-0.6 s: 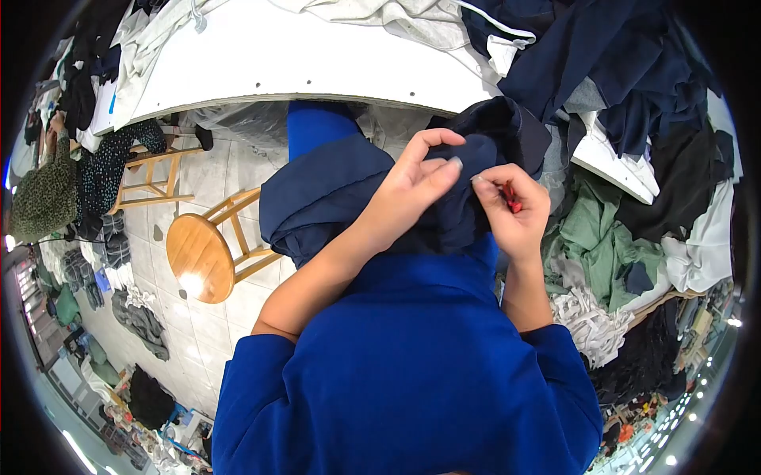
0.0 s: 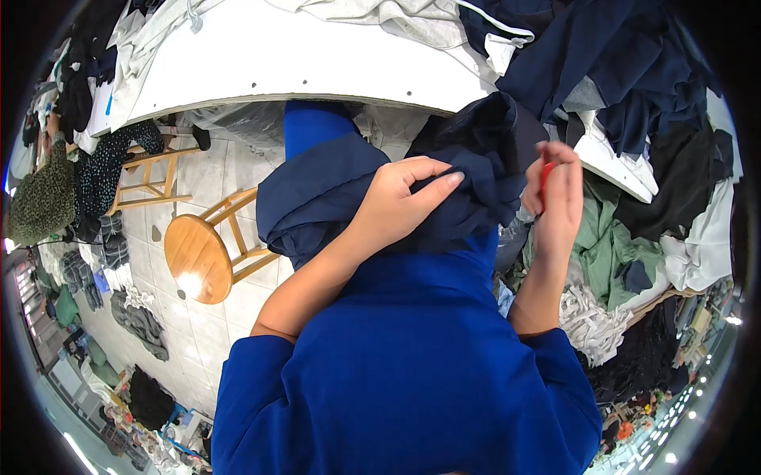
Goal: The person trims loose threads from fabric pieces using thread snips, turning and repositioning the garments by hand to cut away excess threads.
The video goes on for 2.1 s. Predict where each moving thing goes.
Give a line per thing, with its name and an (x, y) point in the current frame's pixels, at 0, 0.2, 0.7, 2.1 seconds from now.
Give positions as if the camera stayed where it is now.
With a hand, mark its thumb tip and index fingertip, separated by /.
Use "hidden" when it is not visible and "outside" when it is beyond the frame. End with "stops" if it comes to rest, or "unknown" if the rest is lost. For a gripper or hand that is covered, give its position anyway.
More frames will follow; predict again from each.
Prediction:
red thread snips: (546, 178) (501, 188) (498, 193) (528, 188)
left hand: (456, 184)/(455, 180) (452, 178)/(452, 172) (446, 189)/(450, 176) (447, 190)/(466, 191)
right hand: (556, 166)/(543, 143) (493, 194)/(488, 175) (486, 193)/(482, 181) (506, 203)/(495, 182)

